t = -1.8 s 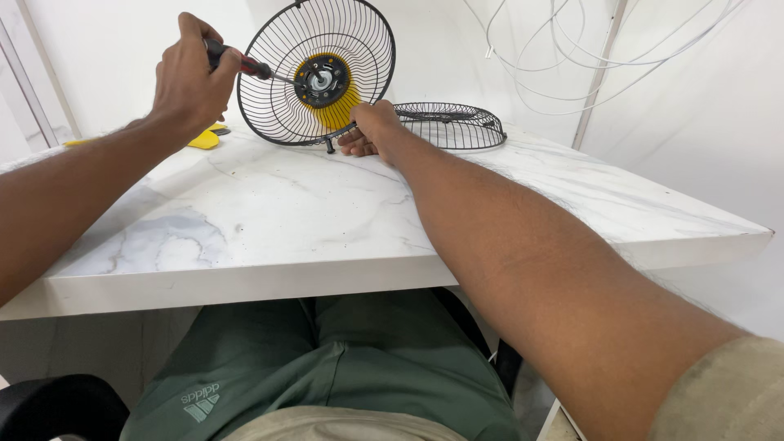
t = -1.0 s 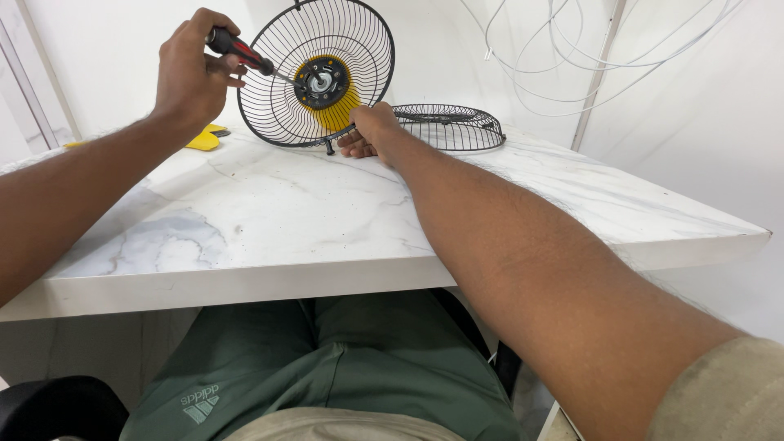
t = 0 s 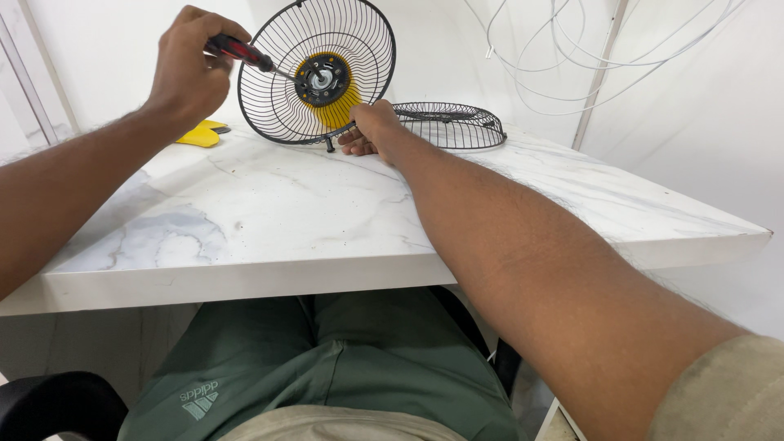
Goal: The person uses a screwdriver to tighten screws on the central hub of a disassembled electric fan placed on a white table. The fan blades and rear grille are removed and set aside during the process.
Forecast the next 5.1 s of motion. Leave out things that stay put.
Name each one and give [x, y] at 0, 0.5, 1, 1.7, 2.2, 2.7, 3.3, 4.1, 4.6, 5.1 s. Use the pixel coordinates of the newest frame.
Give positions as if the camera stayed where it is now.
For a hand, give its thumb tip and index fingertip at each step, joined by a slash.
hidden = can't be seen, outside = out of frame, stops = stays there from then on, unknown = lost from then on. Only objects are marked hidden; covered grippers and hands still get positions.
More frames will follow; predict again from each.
red and black screwdriver: [251, 55] [269, 151] [274, 149] [265, 91] [242, 68] [223, 52] [212, 45] [211, 49] [214, 42] [156, 17]
fan motor with black wire grille and yellow housing: [321, 78] [322, 78] [322, 76] [321, 78] [319, 79] [295, 83] [292, 81] [295, 85] [320, 66] [329, 52]
left hand: [225, 56]/[243, 41] [287, 114]/[246, 133] [287, 144]/[263, 155] [259, 92]/[255, 99] [219, 61]/[217, 64] [203, 47]/[202, 41] [195, 44]/[191, 31] [193, 48]/[184, 38] [187, 46]/[186, 32] outside/[127, 31]
right hand: [355, 114]/[356, 124] [353, 114]/[354, 125] [354, 113]/[358, 122] [352, 114]/[353, 124] [361, 115]/[359, 124] [359, 116]/[354, 124] [352, 113]/[352, 119] [370, 106]/[374, 113] [388, 100]/[375, 98] [393, 98]/[375, 94]

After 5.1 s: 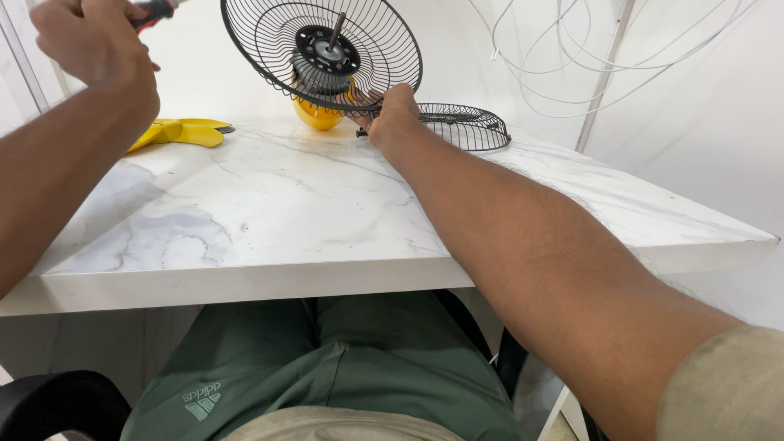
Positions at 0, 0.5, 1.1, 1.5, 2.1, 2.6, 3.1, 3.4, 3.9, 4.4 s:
red and black screwdriver: [152, 12] [263, 105] [189, 83] [173, 21] [253, 59] [253, 48] [252, 45] [249, 45] [254, 46] [259, 44]
fan motor with black wire grille and yellow housing: [327, 51] [328, 35] [311, 75] [324, 85] stops
left hand: outside/[122, 27] [254, 95]/[255, 103] [161, 80]/[176, 83] [155, 28]/[153, 30] [237, 60]/[233, 54] [236, 48]/[219, 30] [231, 45]/[215, 25] [228, 44]/[212, 24] [229, 45]/[211, 23] [238, 37]/[221, 19]
right hand: [391, 98]/[373, 94] [390, 85]/[376, 79] [380, 96]/[376, 99] [394, 100]/[397, 104] [392, 100]/[404, 107] [391, 98]/[400, 106] stops

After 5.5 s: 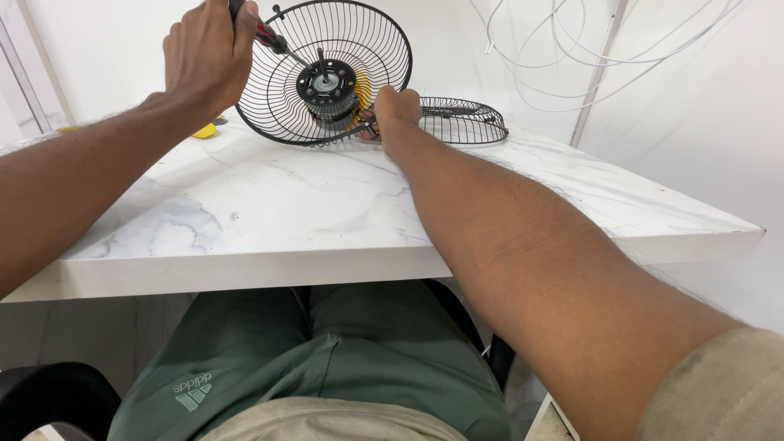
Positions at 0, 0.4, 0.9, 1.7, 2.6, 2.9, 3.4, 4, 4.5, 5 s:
left hand: [252, 10]/[236, 22] [243, 12]/[246, 13] [251, 32]/[251, 9] [247, 26]/[234, 5] [253, 43]/[242, 13] [256, 47]/[265, 16] [270, 35]/[255, 12] [262, 18]/[246, 3] [251, 25]/[257, 9] [248, 32]/[258, 31]

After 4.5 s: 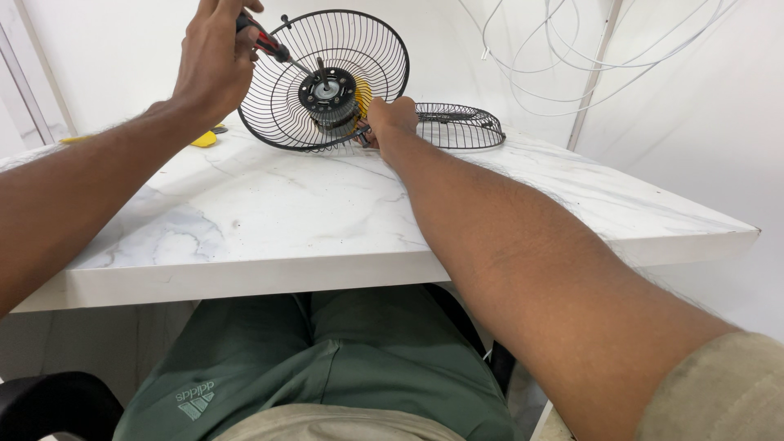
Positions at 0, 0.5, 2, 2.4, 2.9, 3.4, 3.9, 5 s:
red and black screwdriver: [271, 45] [267, 50] [278, 49] [276, 51] [271, 45] [271, 50] [265, 52] [270, 76]
left hand: [248, 35]/[254, 19] [245, 41]/[255, 40] [275, 53]/[260, 26] [266, 24]/[242, 25] [247, 32]/[240, 14] [253, 31]/[238, 25] [245, 54]/[247, 29] [252, 91]/[250, 74]

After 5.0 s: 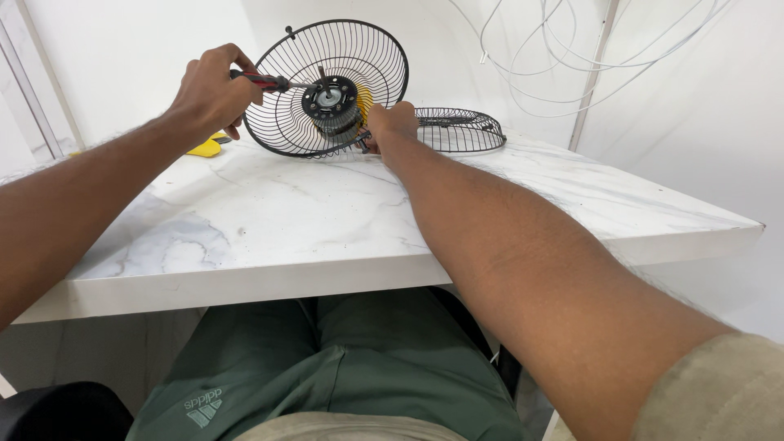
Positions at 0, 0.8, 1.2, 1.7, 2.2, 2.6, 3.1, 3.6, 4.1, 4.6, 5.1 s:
red and black screwdriver: [270, 82] [283, 95] [251, 47] [294, 59] [308, 67] [347, 53] [367, 60] [381, 50] [378, 51] [371, 53] [375, 46]
left hand: [252, 97]/[250, 80] [273, 115]/[253, 86] [246, 65]/[235, 60] [289, 79]/[275, 70] [291, 71]/[292, 78] [251, 118]/[243, 124] [292, 137]/[291, 137] [282, 138]/[281, 136] [291, 140]/[280, 136] [293, 148]/[279, 143] [286, 141]/[285, 132]
right hand: [380, 114]/[381, 125] [380, 114]/[381, 125] [384, 94]/[409, 113] [329, 82]/[316, 36] [301, 85]/[309, 62] [333, 55]/[350, 48] [354, 57]/[364, 55] [368, 47]/[377, 59] [363, 47]/[371, 59] [350, 49]/[364, 65] [344, 34]/[383, 26]

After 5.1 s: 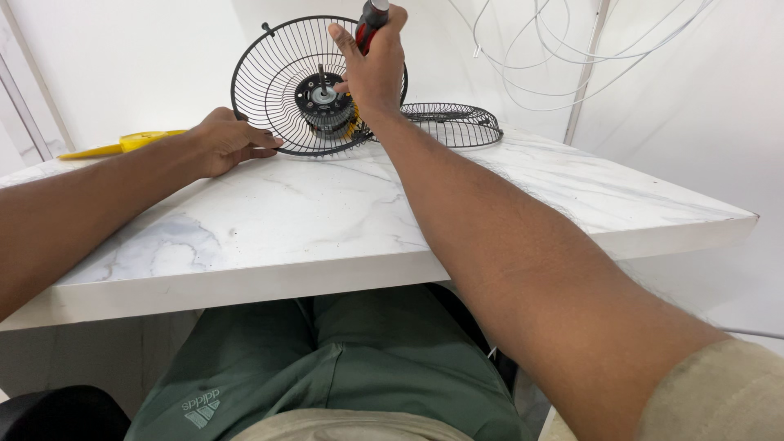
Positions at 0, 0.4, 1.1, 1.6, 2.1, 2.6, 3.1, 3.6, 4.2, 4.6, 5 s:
red and black screwdriver: [364, 39] [345, 33] [337, 53] [356, 55] [356, 50] [366, 50] [364, 36] [351, 38] [349, 43] [339, 46] [314, 44]
fan motor with black wire grille and yellow housing: [322, 94] [323, 94] [322, 94] [324, 95] [322, 94] [322, 96] [326, 96] [321, 94] [317, 95] [300, 95] [278, 99]
left hand: [278, 139]/[276, 129] [278, 141]/[276, 129] [279, 144]/[277, 134] [282, 146]/[278, 141] [281, 147]/[277, 142] [279, 146]/[277, 139] [280, 147]/[273, 144] [289, 146]/[270, 147] [274, 138]/[260, 133] [237, 128]/[231, 118] [204, 132]/[207, 124]
right hand: [332, 27]/[372, 18] [332, 36]/[343, 24] [318, 68]/[333, 47] [340, 64]/[345, 54] [331, 53]/[343, 63] [337, 45]/[381, 15] [349, 16]/outside [331, 23]/[349, 2] [333, 27]/[351, 10] [321, 27]/[341, 11] [295, 30]/[316, 2]

